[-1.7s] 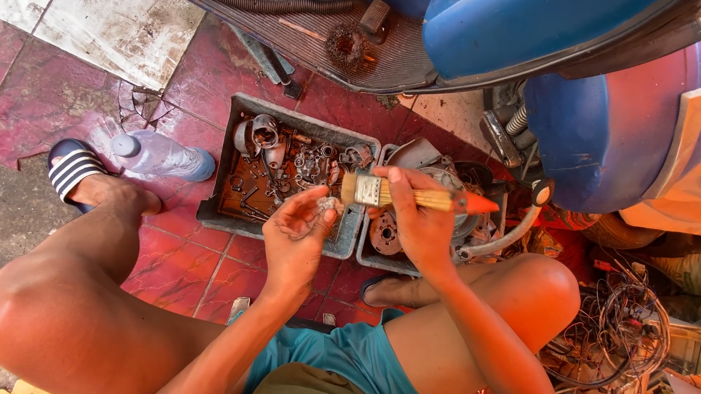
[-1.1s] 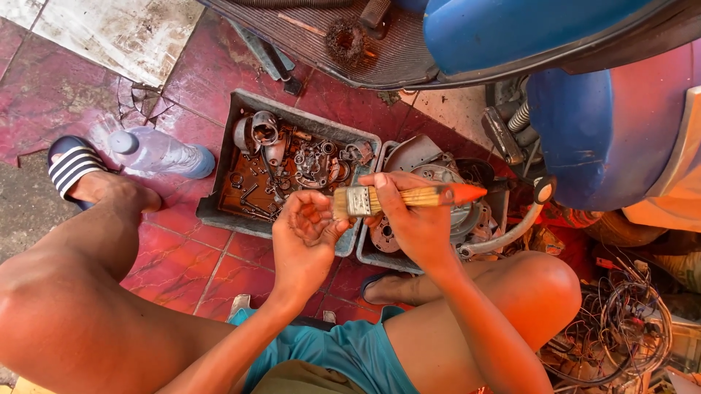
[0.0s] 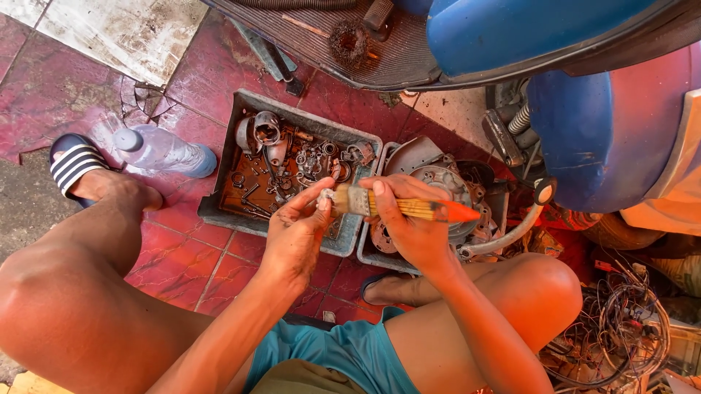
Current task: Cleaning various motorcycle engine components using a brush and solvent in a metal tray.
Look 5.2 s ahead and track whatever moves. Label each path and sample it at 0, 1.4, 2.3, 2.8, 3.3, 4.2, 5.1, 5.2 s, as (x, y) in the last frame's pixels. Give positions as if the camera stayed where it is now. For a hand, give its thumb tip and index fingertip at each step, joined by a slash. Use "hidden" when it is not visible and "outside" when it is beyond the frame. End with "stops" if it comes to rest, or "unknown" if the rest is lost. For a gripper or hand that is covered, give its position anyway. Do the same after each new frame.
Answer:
wooden paintbrush with orange tip: (403, 206) (404, 197) (413, 200) (419, 200) (424, 215) (331, 277) (292, 216) (288, 220)
small silver metal part: (325, 199) (330, 194) (332, 193) (336, 189) (336, 197) (262, 219) (277, 203) (279, 207)
left hand: (331, 198)/(331, 179) (325, 196)/(327, 179) (330, 194)/(326, 173) (334, 191)/(331, 169) (339, 199)/(336, 175) (259, 219)/(258, 205) (286, 211)/(282, 205) (288, 213)/(283, 208)
right hand: (378, 180)/(366, 177) (383, 172)/(367, 169) (393, 178)/(373, 174) (405, 175)/(384, 170) (402, 195)/(384, 192) (315, 271)/(305, 262) (295, 207)/(290, 206) (293, 207)/(288, 207)

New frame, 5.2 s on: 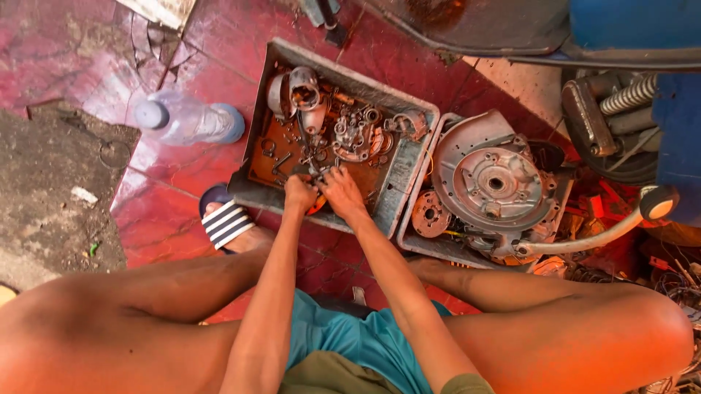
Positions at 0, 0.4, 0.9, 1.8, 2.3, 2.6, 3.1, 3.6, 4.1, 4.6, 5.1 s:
wooden paintbrush with orange tip: (320, 198) (318, 200) (337, 182) (341, 182) (344, 182) (366, 182) (399, 194) (522, 274) (526, 209) (516, 197) (525, 206)
small silver metal part: (308, 181) (304, 179) (348, 144) hidden hidden hidden hidden hidden hidden hidden hidden
small thin metal ring: hidden hidden hidden hidden hidden (337, 170) (345, 171) (407, 195) (406, 186) (405, 178) (400, 180)
left hand: (316, 187)/(312, 181) (308, 180)/(305, 174) (350, 143)/(344, 134) (347, 141)/(334, 144) (308, 135)/(313, 137) (333, 164)/(337, 158) (343, 174)/(343, 166) (404, 196)/(420, 174) (417, 174)/(412, 153) (411, 182)/(408, 159) (406, 186)/(404, 163)
right hand: (326, 184)/(320, 183) (324, 187)/(321, 186) (325, 207)/(325, 196) (322, 196)/(326, 192) (331, 176)/(335, 171) (337, 175)/(340, 171) (399, 173)/(382, 170) (520, 241)/(491, 211) (516, 170)/(489, 159) (504, 163)/(473, 149) (504, 168)/(477, 159)

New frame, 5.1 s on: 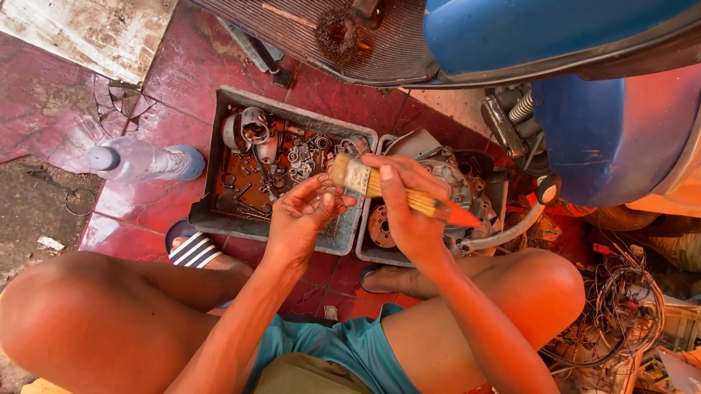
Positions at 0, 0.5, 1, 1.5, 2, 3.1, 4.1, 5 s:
wooden paintbrush with orange tip: (403, 193) (403, 197) (409, 194) (403, 199) (398, 208) (403, 201) (414, 202) (377, 200)
small thin metal ring: (328, 189) (335, 196) (342, 198) (330, 186) (314, 183) (330, 188) (333, 195) (324, 184)
left hand: (332, 194)/(330, 175) (341, 200)/(333, 180) (347, 206)/(339, 186) (332, 193)/(330, 176) (320, 186)/(315, 175) (329, 190)/(332, 189) (334, 198)/(344, 193) (321, 184)/(330, 180)
right hand: (380, 165)/(364, 161) (388, 168)/(367, 166) (393, 168)/(372, 164) (386, 170)/(368, 168) (384, 179)/(363, 169) (392, 176)/(372, 169) (395, 175)/(377, 175) (362, 181)/(351, 176)

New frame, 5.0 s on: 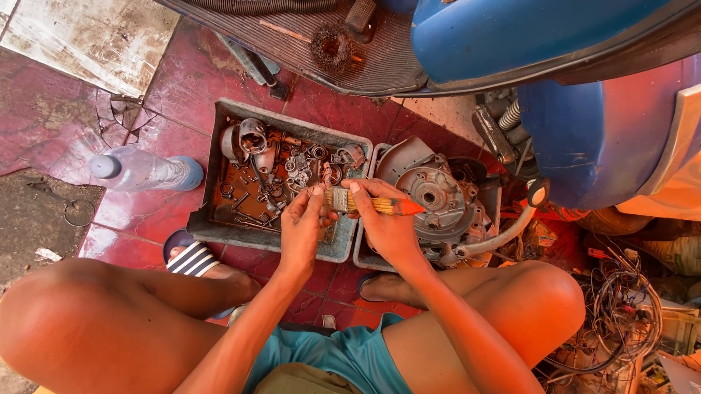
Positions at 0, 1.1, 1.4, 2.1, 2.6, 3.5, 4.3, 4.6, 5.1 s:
wooden paintbrush with orange tip: (372, 204) (392, 206) (391, 202) (397, 208) (385, 211) (379, 212) (383, 206) (383, 210) (386, 212)
small thin metal ring: (321, 188) (334, 206) (333, 208) (338, 210) (338, 208) (338, 203) (337, 198) stops
left hand: (318, 189)/(327, 185) (334, 208)/(346, 203) (333, 209)/(345, 206) (340, 215)/(342, 208) (328, 210)/(343, 208) (334, 211)/(338, 195) (340, 204)/(325, 203) (340, 202)/(330, 192) (355, 211)/(342, 195)
right hand: (357, 185)/(347, 181) (379, 179)/(361, 177) (377, 178)/(360, 178) (383, 181)/(366, 178) (369, 186)/(355, 182) (353, 193)/(342, 181) (366, 182)/(359, 185) stops

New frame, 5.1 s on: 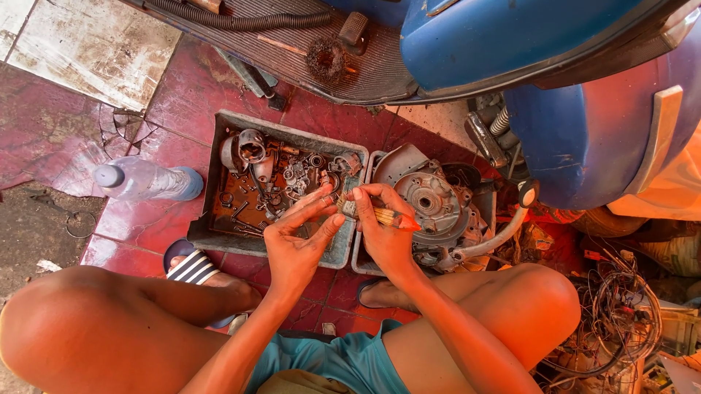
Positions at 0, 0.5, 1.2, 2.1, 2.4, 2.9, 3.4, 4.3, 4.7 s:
wooden paintbrush with orange tip: (379, 214) (378, 218) (396, 205) (382, 206) (381, 209) (411, 192) (416, 197) (378, 235) (374, 238)
left hand: (349, 214)/(335, 199) (351, 219)/(337, 199) (295, 208)/(338, 198) (276, 205)/(322, 187) (279, 206)/(324, 187) (310, 226)/(341, 197) (310, 225)/(333, 196) (251, 201)/(323, 192) (256, 204)/(328, 196)
right hand: (358, 189)/(353, 194) (356, 194)/(352, 197) (381, 185)/(369, 180) (371, 185)/(363, 180) (363, 189)/(356, 182) (399, 170)/(381, 171) (399, 175)/(385, 169) (355, 226)/(346, 211) (353, 224)/(345, 215)

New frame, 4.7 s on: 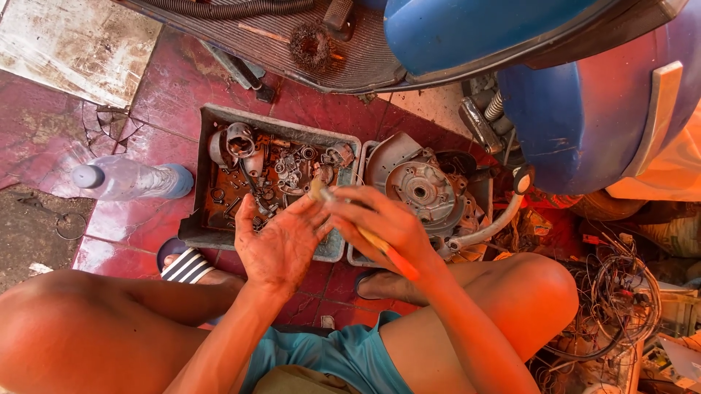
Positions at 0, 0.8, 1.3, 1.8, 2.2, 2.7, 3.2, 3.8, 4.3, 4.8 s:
wooden paintbrush with orange tip: (365, 230) (404, 184) (406, 180) (415, 177) (414, 170) (419, 176) (401, 201) (369, 214) (370, 205) (368, 179)
small thin metal ring: hidden (324, 199) (333, 204) (330, 198) (332, 202) (316, 189) (311, 190) hidden hidden hidden
left hand: (245, 200)/(319, 189) (314, 245)/(336, 188) (332, 250)/(344, 195) (329, 244)/(339, 190) (330, 248)/(342, 193) (294, 228)/(323, 181) (253, 205)/(314, 180) (250, 201)/(318, 181) (252, 199)/(316, 181) (268, 181)/(302, 178)
right hand: (344, 217)/(335, 208) (395, 159)/(375, 165) (391, 159)/(377, 168) (396, 157)/(382, 163) (395, 151)/(382, 157) (405, 155)/(392, 147) (383, 179)/(370, 169) (354, 194)/(341, 187) (354, 181)/(343, 180) (347, 165)/(341, 159)

